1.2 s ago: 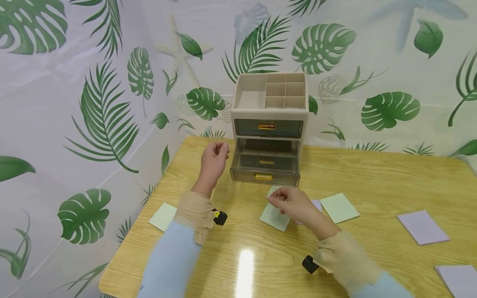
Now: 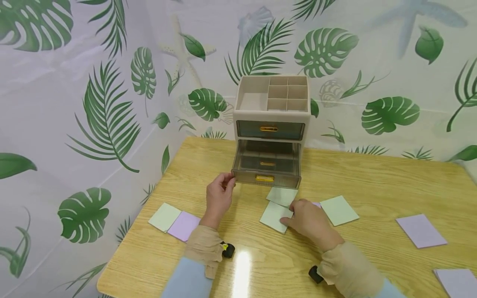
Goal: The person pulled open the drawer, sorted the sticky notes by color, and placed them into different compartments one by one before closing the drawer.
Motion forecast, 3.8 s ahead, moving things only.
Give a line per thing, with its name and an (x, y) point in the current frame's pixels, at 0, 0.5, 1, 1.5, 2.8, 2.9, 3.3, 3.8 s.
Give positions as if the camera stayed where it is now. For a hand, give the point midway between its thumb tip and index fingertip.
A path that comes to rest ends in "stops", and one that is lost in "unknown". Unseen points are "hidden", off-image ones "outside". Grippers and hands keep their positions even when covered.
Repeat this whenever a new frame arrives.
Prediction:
light green sticky note pad: (276, 217) (276, 217) (276, 217) (275, 217) (277, 206) (277, 204) (276, 189) (275, 168)
right hand: (289, 211) (289, 210) (288, 210) (284, 205) (282, 194) (282, 191) (283, 175) (285, 154)

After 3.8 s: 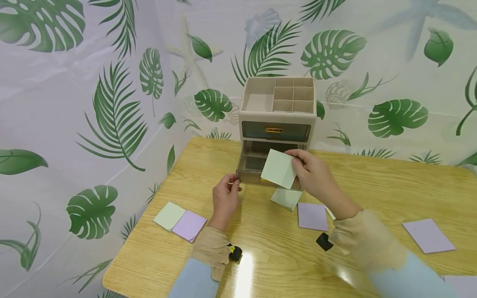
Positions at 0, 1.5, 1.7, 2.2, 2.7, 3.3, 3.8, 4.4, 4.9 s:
light green sticky note pad: (280, 169) (256, 165) stops
right hand: (291, 155) (264, 155) (264, 156) (266, 157) (268, 159) (268, 161) (275, 158) (339, 189) (349, 200)

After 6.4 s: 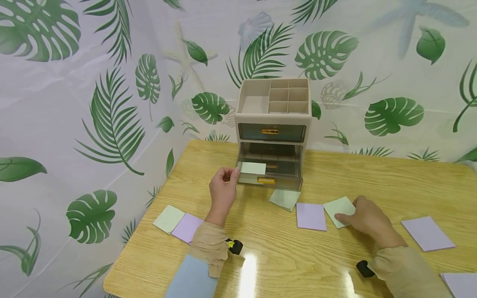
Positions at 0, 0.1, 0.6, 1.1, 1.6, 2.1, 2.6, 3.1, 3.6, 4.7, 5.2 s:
light green sticky note pad: (340, 211) (340, 211) (340, 212) (339, 212) (340, 212) (339, 209) (335, 195) (326, 178) (308, 166) (282, 160) (279, 165)
right hand: (345, 205) (345, 205) (344, 205) (344, 204) (350, 201) (349, 195) (346, 182) (341, 164) (323, 152) (293, 147) (289, 153)

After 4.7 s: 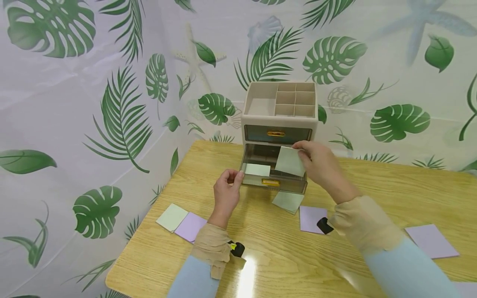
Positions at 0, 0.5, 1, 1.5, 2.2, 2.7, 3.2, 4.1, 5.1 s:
light green sticky note pad: (291, 161) (289, 166) (288, 170) (287, 172) stops
right hand: (298, 149) (294, 155) (293, 159) (291, 162) (292, 163) (292, 164) (293, 166) (290, 165) (311, 186)

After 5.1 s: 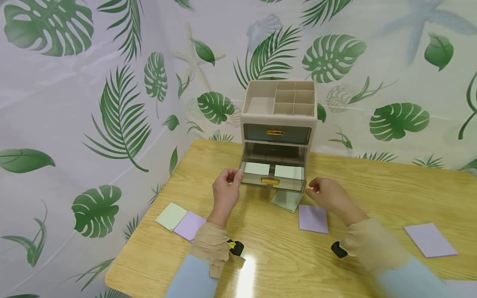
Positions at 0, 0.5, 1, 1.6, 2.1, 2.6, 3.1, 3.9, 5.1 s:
light green sticky note pad: (288, 199) (285, 200) (284, 199) (274, 207) (271, 216) (270, 222) (269, 225) (270, 224) (272, 199)
right hand: (310, 184) (299, 196) (298, 196) (286, 202) (283, 207) (281, 212) (281, 215) (282, 210) (283, 183)

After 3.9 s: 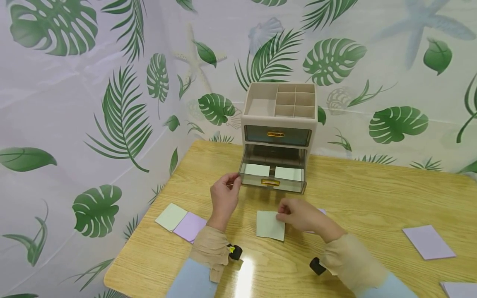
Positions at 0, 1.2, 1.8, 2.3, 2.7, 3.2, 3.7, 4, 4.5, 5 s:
light green sticky note pad: (271, 225) (273, 199) (268, 168) (263, 159) (264, 161) (260, 164) (257, 168) stops
right hand: (282, 211) (283, 184) (282, 156) (275, 148) (273, 150) (271, 155) (268, 162) (268, 163) (268, 164) (269, 159)

